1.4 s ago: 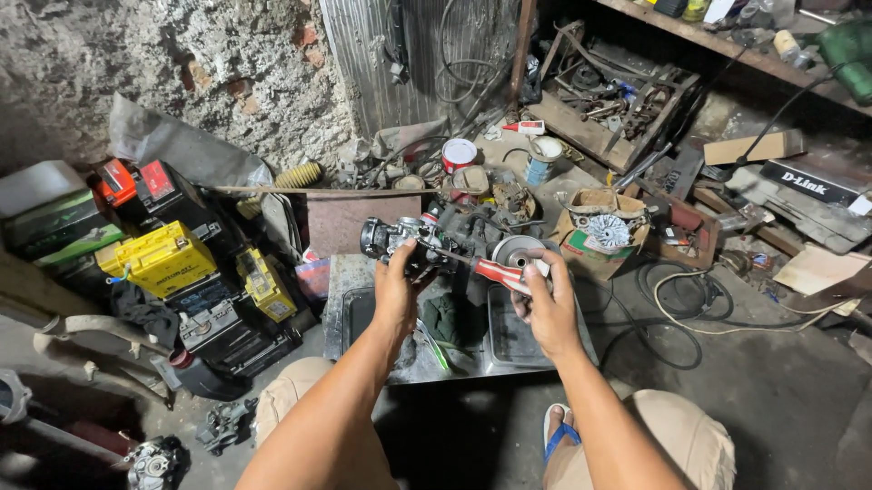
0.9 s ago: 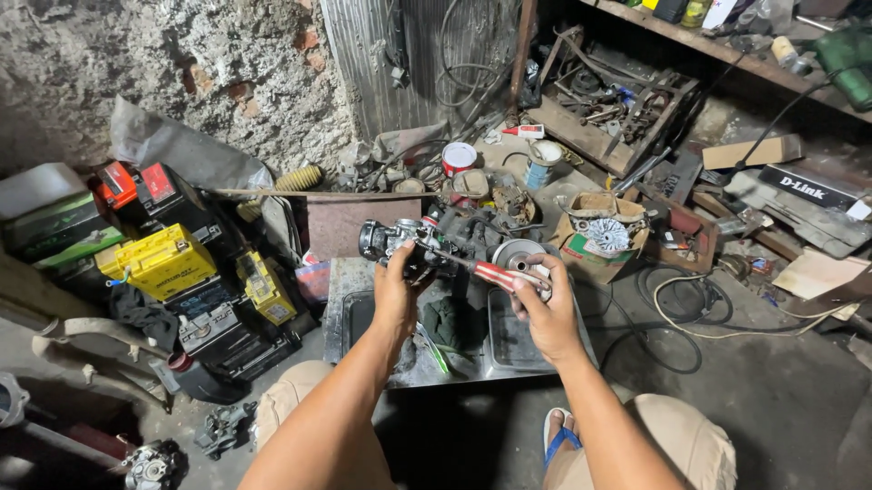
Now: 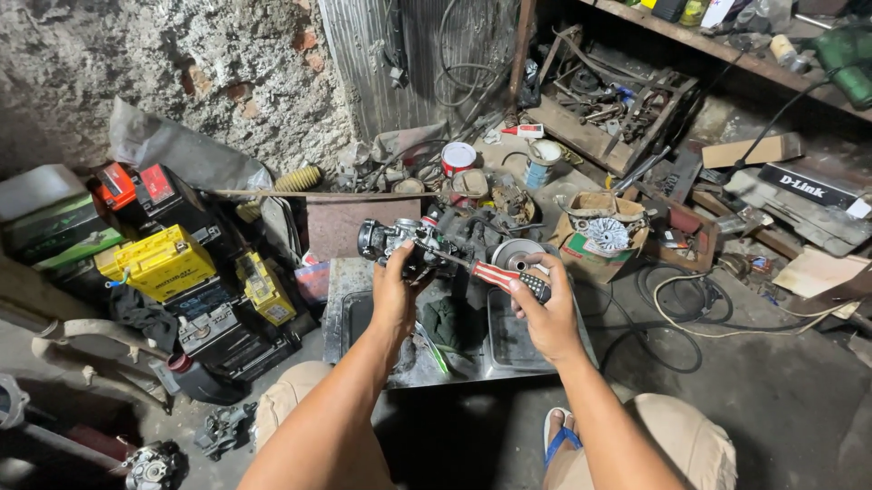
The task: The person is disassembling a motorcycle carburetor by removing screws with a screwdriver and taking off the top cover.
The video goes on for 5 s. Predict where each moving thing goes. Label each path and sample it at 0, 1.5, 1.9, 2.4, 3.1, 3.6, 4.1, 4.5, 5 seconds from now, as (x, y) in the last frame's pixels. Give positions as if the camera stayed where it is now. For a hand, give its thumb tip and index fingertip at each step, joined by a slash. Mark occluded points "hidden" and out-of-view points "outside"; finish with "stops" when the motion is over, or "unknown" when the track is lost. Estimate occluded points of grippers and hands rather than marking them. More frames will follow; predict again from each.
right hand: (513, 280)/(526, 260) (535, 270)/(527, 265) (524, 272)/(523, 268) (531, 268)/(520, 267) (517, 273)/(515, 265) (521, 270)/(514, 264) (497, 287)/(494, 263) (492, 292)/(483, 277) (497, 302)/(495, 273)

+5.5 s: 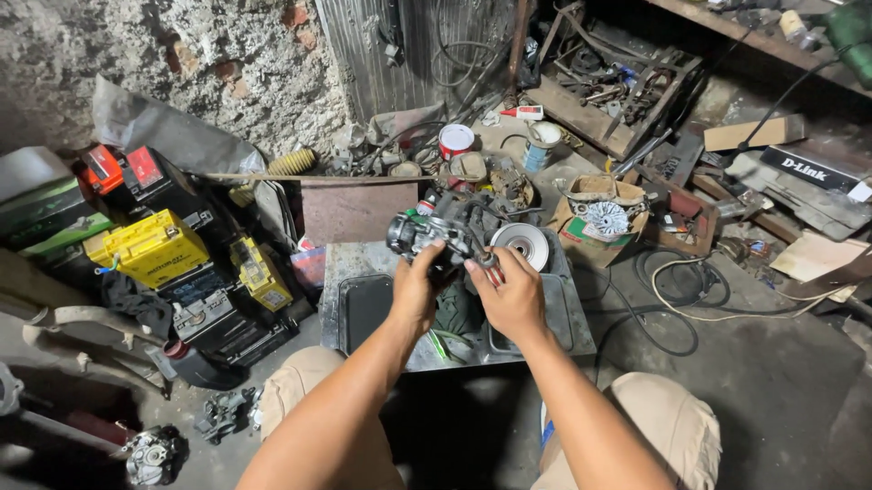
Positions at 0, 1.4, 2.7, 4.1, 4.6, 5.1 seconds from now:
left hand: (444, 233)/(435, 243) (462, 247)/(447, 257) stops

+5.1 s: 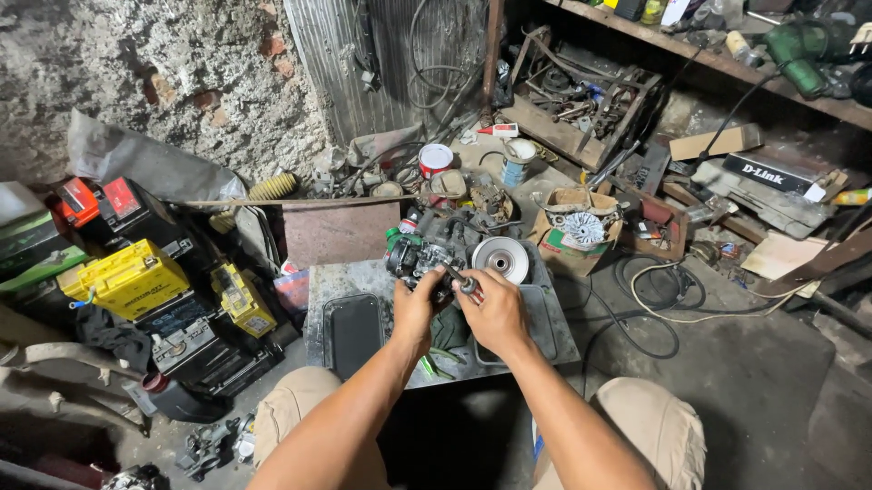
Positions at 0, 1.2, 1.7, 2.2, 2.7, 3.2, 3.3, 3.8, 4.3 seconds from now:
silver and black motorcycle carburetor: (422, 260) (422, 260) (423, 261) (423, 261) (425, 262) (425, 262) (424, 263) (422, 258) (403, 248)
screwdriver with red stars-and-stripes handle: (462, 282) (466, 280) (465, 280) (465, 280) (465, 280) (464, 282) (463, 284) (465, 281) (508, 295)
left hand: (444, 263)/(425, 272) (444, 264)/(425, 273) (446, 264)/(424, 273) (438, 270)/(415, 277) (440, 271)/(419, 278) (438, 274)/(416, 282) (435, 275)/(414, 282) (446, 263)/(423, 270) (403, 237)/(404, 248)
right hand: (458, 285)/(461, 276) (462, 286)/(465, 279) (462, 285)/(467, 278) (458, 292)/(469, 276) (461, 294)/(470, 281) (464, 293)/(470, 287) (466, 296)/(472, 288) (463, 294)/(470, 280) (509, 309)/(515, 308)

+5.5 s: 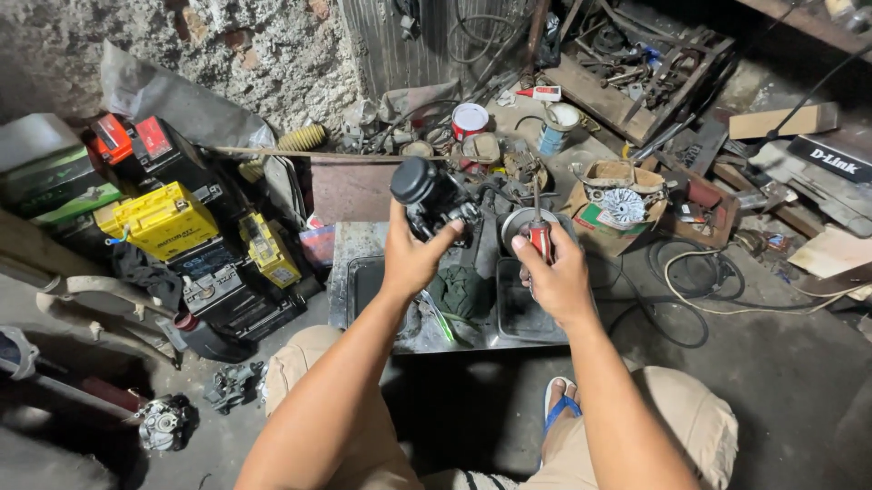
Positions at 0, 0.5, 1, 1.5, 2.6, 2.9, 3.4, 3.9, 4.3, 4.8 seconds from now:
silver and black motorcycle carburetor: (433, 199) (447, 211) (416, 199) (413, 201) (420, 201) (428, 200) (427, 203) (430, 208) (428, 199) (426, 202)
screwdriver with red stars-and-stripes handle: (538, 237) (555, 232) (503, 246) (493, 253) (497, 252) (510, 268) (507, 273) (507, 268) (498, 242) (517, 237)
left hand: (462, 223)/(419, 183) (475, 238)/(433, 183) (399, 196)/(413, 199) (400, 190)/(416, 195) (411, 190)/(423, 197) (429, 198)/(435, 199) (422, 211)/(421, 208) (437, 212)/(429, 211) (437, 197)/(433, 201) (429, 190)/(439, 199)
right hand: (520, 240)/(525, 238) (535, 246)/(548, 233) (495, 266)/(503, 230) (486, 275)/(487, 240) (500, 272)/(501, 241) (520, 267)/(505, 254) (515, 272)/(499, 240) (504, 279)/(496, 245) (502, 265)/(487, 236) (543, 234)/(534, 233)

